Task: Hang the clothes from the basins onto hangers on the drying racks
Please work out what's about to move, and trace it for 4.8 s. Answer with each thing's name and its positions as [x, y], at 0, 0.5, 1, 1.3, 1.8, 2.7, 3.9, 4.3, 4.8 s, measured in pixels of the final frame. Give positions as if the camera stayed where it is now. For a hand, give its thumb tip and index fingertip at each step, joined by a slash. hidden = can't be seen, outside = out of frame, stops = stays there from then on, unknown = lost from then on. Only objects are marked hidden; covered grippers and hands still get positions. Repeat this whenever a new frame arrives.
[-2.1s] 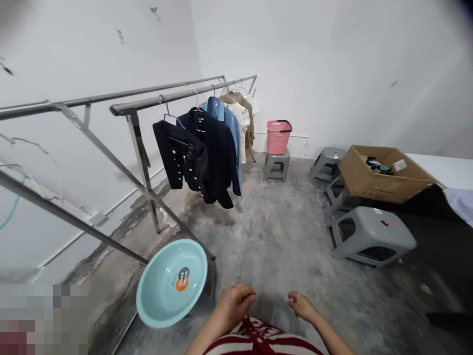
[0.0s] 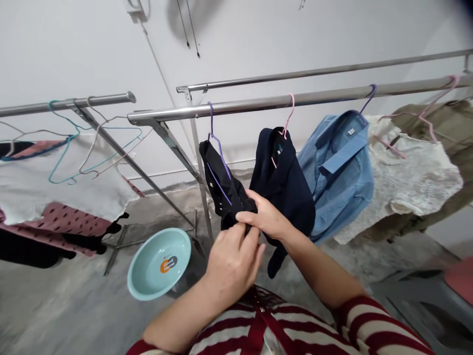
black garment with metal studs: [225, 192] [232, 216] [238, 217] [237, 210] [242, 186] [255, 245] [224, 269] [219, 267] [230, 265]
purple hanger: [217, 156] [217, 156] [217, 156] [222, 149] [232, 127] [254, 215] [263, 164] [261, 169] [229, 160]
left hand: [259, 245]/[260, 225] [233, 173]/[231, 176] [235, 174]/[232, 180] [217, 162]/[219, 164] [210, 184]/[211, 178] [224, 191]/[231, 178] [224, 256]/[234, 251] [216, 253]/[223, 248] [228, 258]/[238, 253]
right hand: [238, 212]/[233, 192] [238, 207]/[241, 208] [238, 190]/[235, 178] [230, 176]/[233, 157] [234, 147]/[231, 149] [273, 251]/[269, 253] [302, 171]/[304, 162] [265, 161]/[266, 152] [233, 141]/[235, 138]

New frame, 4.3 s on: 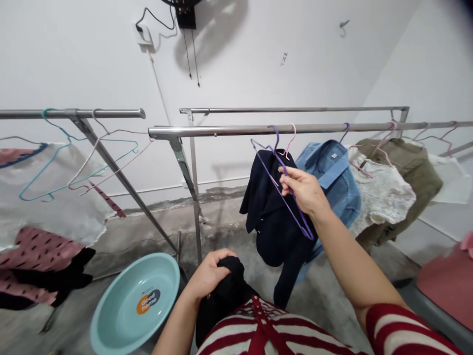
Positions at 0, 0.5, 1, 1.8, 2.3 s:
black garment with metal studs: [224, 293] [239, 288] [246, 280] [256, 269] [277, 271]
purple hanger: [282, 181] [246, 174] [254, 174] stops
navy blazer: [277, 212] [277, 212] [284, 207] [279, 200] [304, 216]
left hand: [232, 272]/[238, 265] [243, 277]/[253, 269] [250, 272]/[259, 267] [259, 257]/[267, 251] [288, 248]/[298, 240]
right hand: [281, 176]/[277, 168] [247, 158]/[246, 156] [285, 182]/[300, 168] [320, 190]/[325, 182] [337, 173]/[334, 172]

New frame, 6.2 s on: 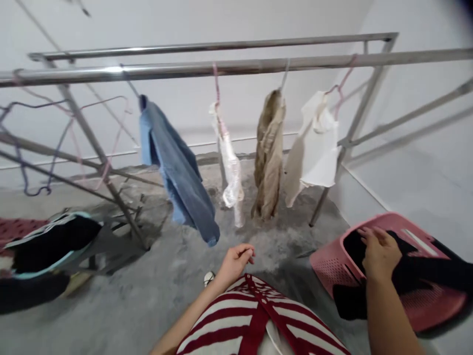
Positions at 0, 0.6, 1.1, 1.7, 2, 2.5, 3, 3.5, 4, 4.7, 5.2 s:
left hand: [253, 250]/[254, 252] [157, 278]/[164, 277] [120, 297]/[131, 294] [146, 244]/[154, 243] [146, 251]/[156, 252] [94, 292]/[107, 288] outside outside outside outside outside

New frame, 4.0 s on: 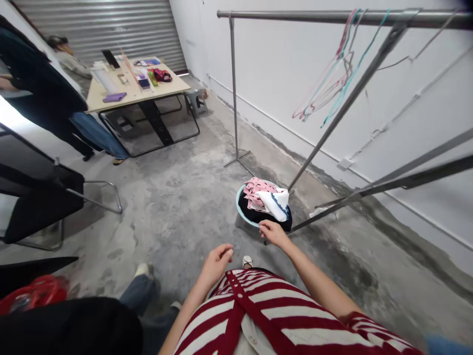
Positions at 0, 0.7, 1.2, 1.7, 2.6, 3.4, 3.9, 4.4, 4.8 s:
pink sweater with black dashes: [256, 192] [256, 192] [256, 192] [256, 192] hidden [242, 170] [229, 155] [210, 132] [203, 120]
left hand: [232, 252]/[234, 250] [193, 204]/[198, 207] [189, 186]/[193, 190] [220, 157]/[223, 163] [229, 158]/[229, 163] [237, 156]/[245, 156] [229, 136]/[237, 138] [200, 98]/[202, 101] [180, 86]/[183, 89]
right hand: [260, 227]/[257, 228] [244, 200]/[249, 192] [257, 202]/[261, 201] unknown

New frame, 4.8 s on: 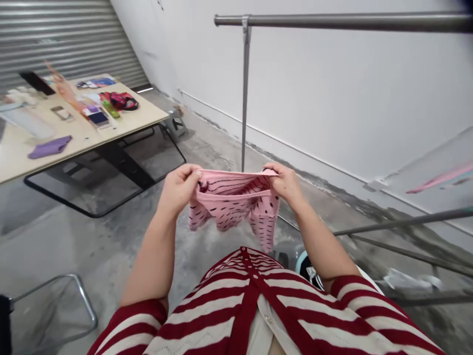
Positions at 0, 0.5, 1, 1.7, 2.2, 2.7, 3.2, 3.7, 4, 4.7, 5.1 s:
pink sweater with black dashes: [235, 201] [207, 199] [232, 216] [252, 196] [250, 187] [258, 171] [259, 163] [281, 174] [282, 178] [259, 177] [254, 182]
turquoise hanger: outside outside outside outside outside [328, 231] [279, 183] [312, 198] [317, 206] [294, 190] [285, 175]
left hand: [203, 175]/[206, 175] [166, 180]/[171, 172] [227, 187]/[231, 187] [260, 173]/[261, 175] [261, 157]/[260, 159] [271, 138]/[276, 138] [276, 162]/[280, 166] [264, 132]/[266, 135] [275, 120]/[278, 121] [282, 163]/[278, 164] [267, 155]/[264, 159]
right hand: [269, 174]/[260, 168] [245, 187]/[241, 186] [271, 227]/[267, 224] unknown

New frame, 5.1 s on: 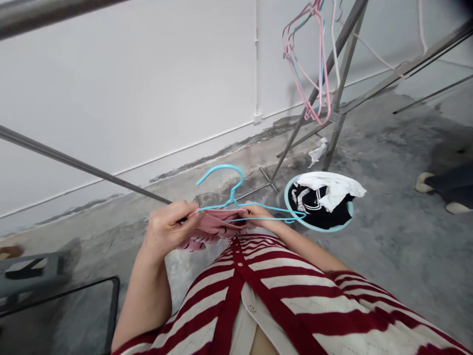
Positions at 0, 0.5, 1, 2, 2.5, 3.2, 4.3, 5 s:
pink sweater with black dashes: [213, 225] [212, 216] [224, 212] [221, 209] [217, 216] [207, 221] [195, 219] [201, 220]
turquoise hanger: [235, 205] [194, 197] [208, 188] [186, 195] [174, 199] [213, 186] [181, 182] [225, 163]
left hand: [199, 212]/[199, 216] [173, 217]/[176, 216] [185, 208]/[187, 207] [177, 218]/[180, 216] [157, 222]/[160, 219] [161, 224]/[160, 214] [136, 221]/[142, 216] [128, 240]/[134, 231]
right hand: [238, 216]/[238, 214] [255, 178]/[256, 179] [273, 168]/[269, 168] [271, 184]/[278, 156] [279, 178]/[275, 166] [240, 193]/[247, 191] [255, 188]/[255, 173] [250, 182]/[256, 185]

